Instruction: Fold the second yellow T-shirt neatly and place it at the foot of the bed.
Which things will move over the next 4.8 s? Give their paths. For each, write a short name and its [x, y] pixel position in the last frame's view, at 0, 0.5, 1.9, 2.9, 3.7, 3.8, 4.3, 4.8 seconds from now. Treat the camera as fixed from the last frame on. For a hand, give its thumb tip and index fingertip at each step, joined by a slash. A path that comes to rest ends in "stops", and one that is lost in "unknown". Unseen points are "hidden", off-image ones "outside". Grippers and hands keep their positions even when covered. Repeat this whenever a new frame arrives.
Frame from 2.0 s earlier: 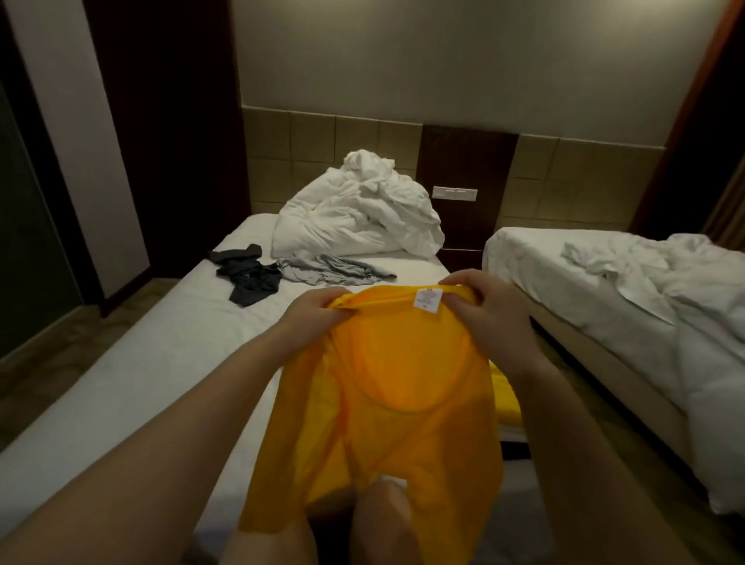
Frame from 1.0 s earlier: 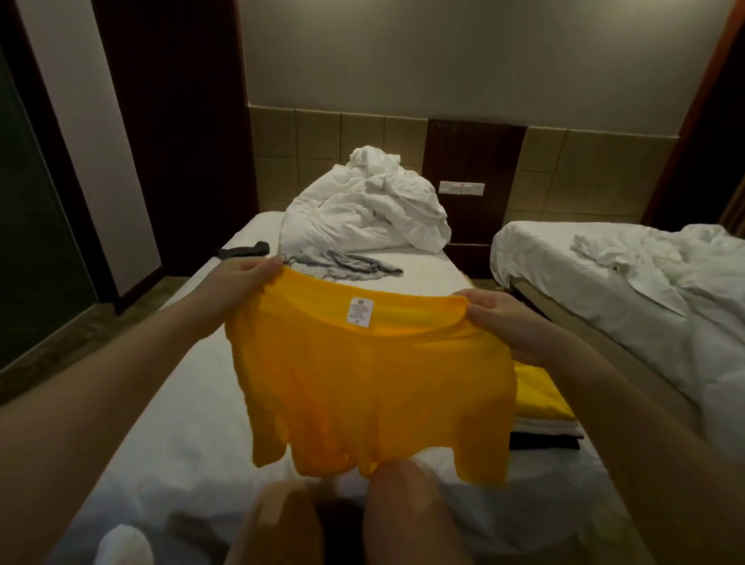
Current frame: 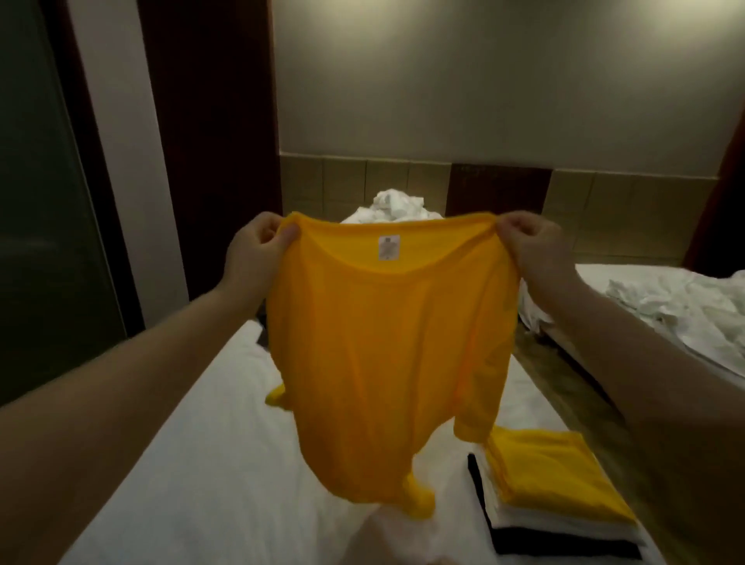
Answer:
yellow T-shirt: [384, 355] [440, 346] [382, 326] [350, 535] [336, 506] [327, 500] [365, 327] [381, 332]
left hand: [295, 218]/[299, 228] [323, 166]/[311, 177] [277, 102]/[284, 107] [347, 346]/[362, 360] [351, 358]/[374, 369] [350, 348]/[370, 363] [333, 206]/[325, 177] [353, 238]/[356, 232]
right hand: [501, 213]/[489, 214] [566, 96]/[553, 103] [543, 103]/[532, 114] [356, 355]/[342, 358] [355, 366]/[345, 344] [349, 358]/[344, 354] [341, 154]/[351, 153] [379, 142]/[386, 142]

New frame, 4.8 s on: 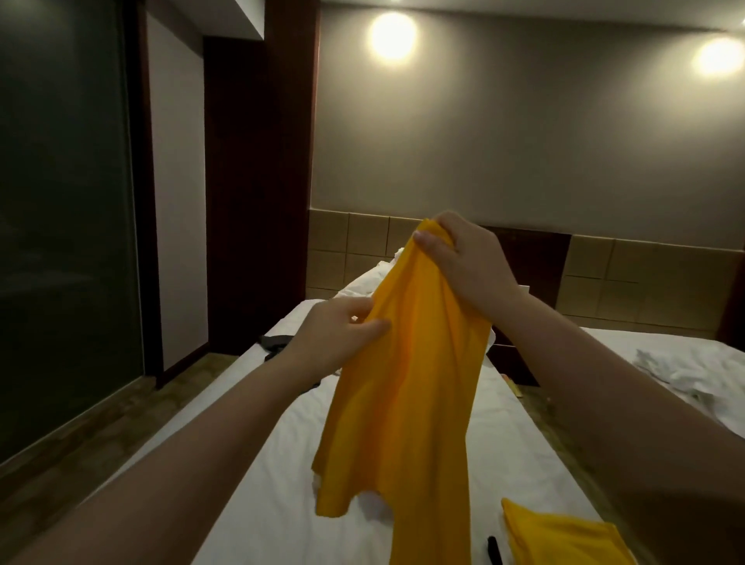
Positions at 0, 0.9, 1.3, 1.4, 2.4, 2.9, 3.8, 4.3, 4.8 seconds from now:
yellow T-shirt: [410, 402] [423, 372] [443, 387] [436, 394] [376, 497] [370, 542] [425, 474] [437, 453] [431, 427]
left hand: [388, 309]/[390, 302] [361, 269]/[364, 286] [358, 277]/[362, 278] [358, 281]/[363, 281] [371, 359]/[387, 365] [401, 408]/[410, 424] [371, 402]/[367, 367] [342, 336]/[338, 332] [317, 265]/[326, 265]
right hand: [418, 227]/[422, 226] [470, 232]/[479, 231] [486, 227]/[492, 242] [484, 233]/[488, 248] [437, 441]/[439, 419] [423, 439]/[430, 387] [441, 328]/[447, 323] [478, 335]/[479, 313] [506, 264]/[511, 267]

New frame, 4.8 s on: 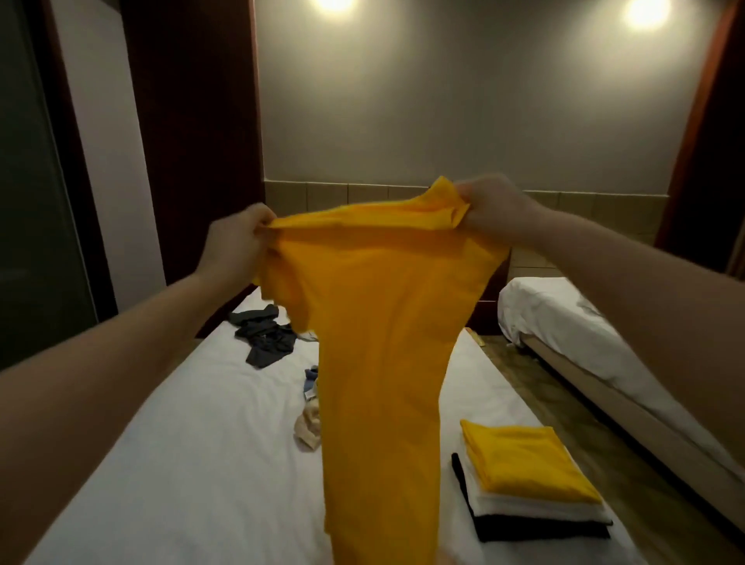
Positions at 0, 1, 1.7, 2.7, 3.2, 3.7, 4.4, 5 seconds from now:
yellow T-shirt: [384, 350] [400, 314] [398, 333] [388, 453] outside outside outside outside
left hand: [268, 217]/[277, 218] [293, 198]/[297, 206] [329, 237]/[330, 241] [284, 413]/[287, 417] [270, 543]/[274, 561] outside outside outside
right hand: [437, 202]/[443, 207] [442, 194]/[446, 191] [436, 225]/[437, 224] [428, 413]/[436, 410] outside outside outside outside

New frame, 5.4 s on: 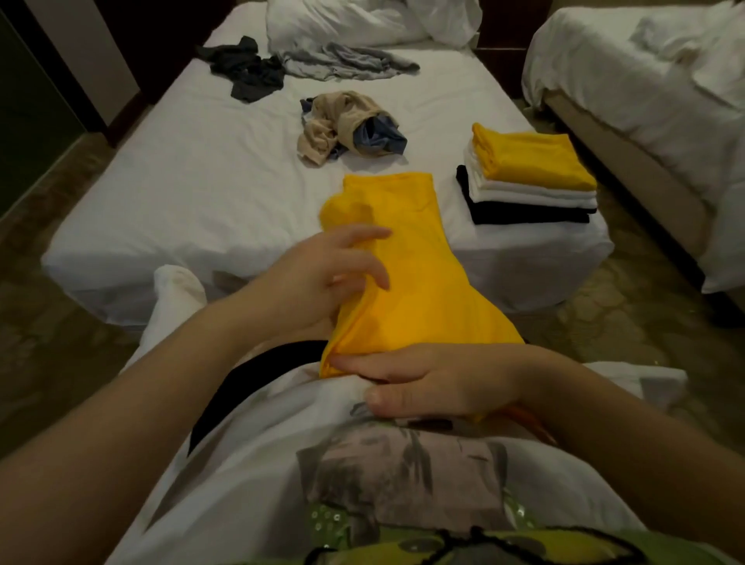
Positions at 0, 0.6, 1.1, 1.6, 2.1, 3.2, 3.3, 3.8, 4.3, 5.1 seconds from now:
yellow T-shirt: [417, 285] [407, 274] [415, 291] [409, 274] [409, 184] [390, 224] [390, 220] [389, 218] [396, 205] [393, 225]
left hand: [372, 279]/[395, 274] [378, 358]/[400, 329] [356, 364]/[383, 330] [374, 316]/[371, 333] [362, 148]/[370, 160] [360, 184]/[342, 181] [360, 186]/[338, 185] [376, 213]/[362, 230] [368, 204]/[361, 214] [367, 245]/[362, 259]
right hand: [352, 391]/[327, 362] [410, 311]/[374, 337] [481, 416]/[431, 378] [453, 386]/[412, 338] [460, 180]/[439, 183] [399, 171]/[407, 177] [405, 169]/[418, 182] [427, 216]/[435, 226] [452, 202]/[447, 202] [440, 250]/[442, 248]

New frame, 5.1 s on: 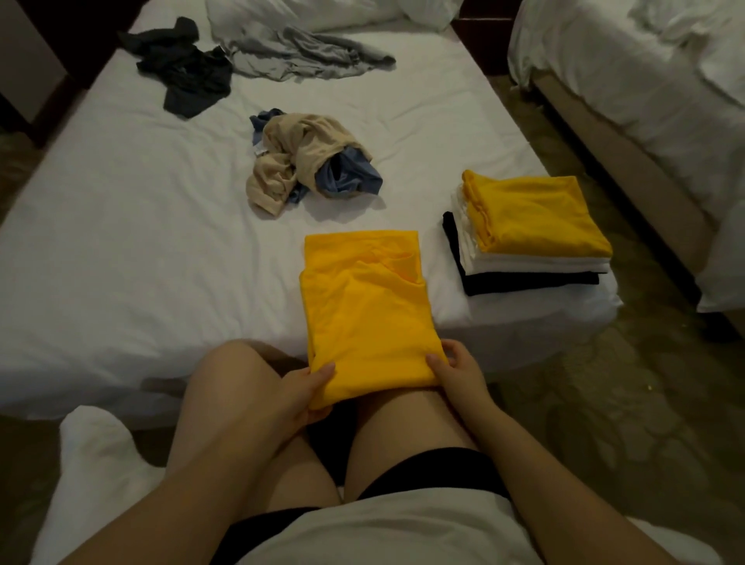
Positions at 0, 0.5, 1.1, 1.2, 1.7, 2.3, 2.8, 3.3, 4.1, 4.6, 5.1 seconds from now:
yellow T-shirt: [368, 317] [381, 223] [358, 228] [374, 213] [332, 142] outside [308, 307] [305, 328] [317, 327] [317, 302] [318, 301]
left hand: [335, 357]/[331, 361] [316, 179]/[319, 195] outside/[223, 22] outside/[219, 13] outside/[232, 36] outside [273, 362]/[262, 366] [273, 379]/[262, 382] [264, 311]/[253, 327] [256, 252]/[264, 249] [256, 262]/[259, 274]
right hand: [426, 350]/[429, 341] [442, 170]/[455, 133] outside outside outside outside [379, 357]/[375, 356] [381, 370]/[377, 363] [346, 275]/[360, 281] [358, 218]/[351, 231] [359, 258]/[374, 255]

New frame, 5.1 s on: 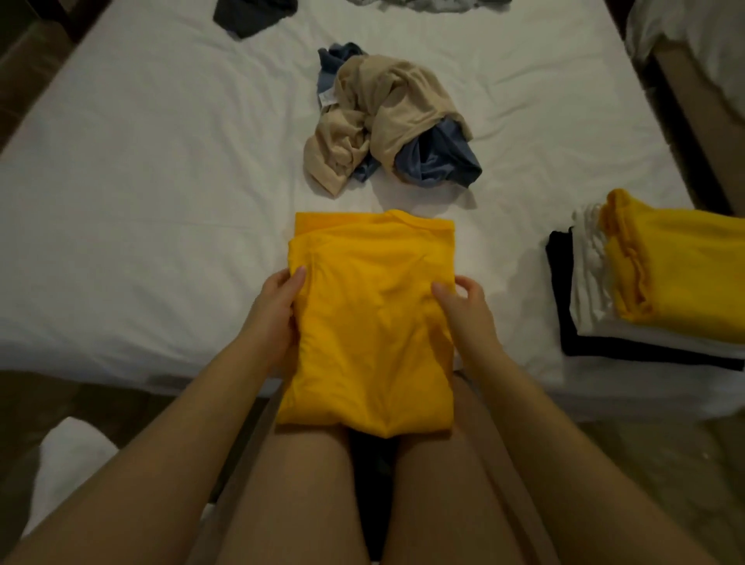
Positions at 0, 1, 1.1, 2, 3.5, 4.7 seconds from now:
yellow T-shirt: [372, 324] [375, 347] [373, 347] [379, 300] [535, 250] [691, 253]
left hand: [305, 262]/[304, 271] [282, 398]/[290, 388] [275, 400]/[287, 395] [298, 305]/[300, 300] [477, 219]/[478, 160] [672, 238]/[646, 190]
right hand: [436, 280]/[453, 273] [451, 409]/[461, 380] [453, 411]/[461, 379] [473, 292]/[463, 299] [653, 203]/[685, 156] outside

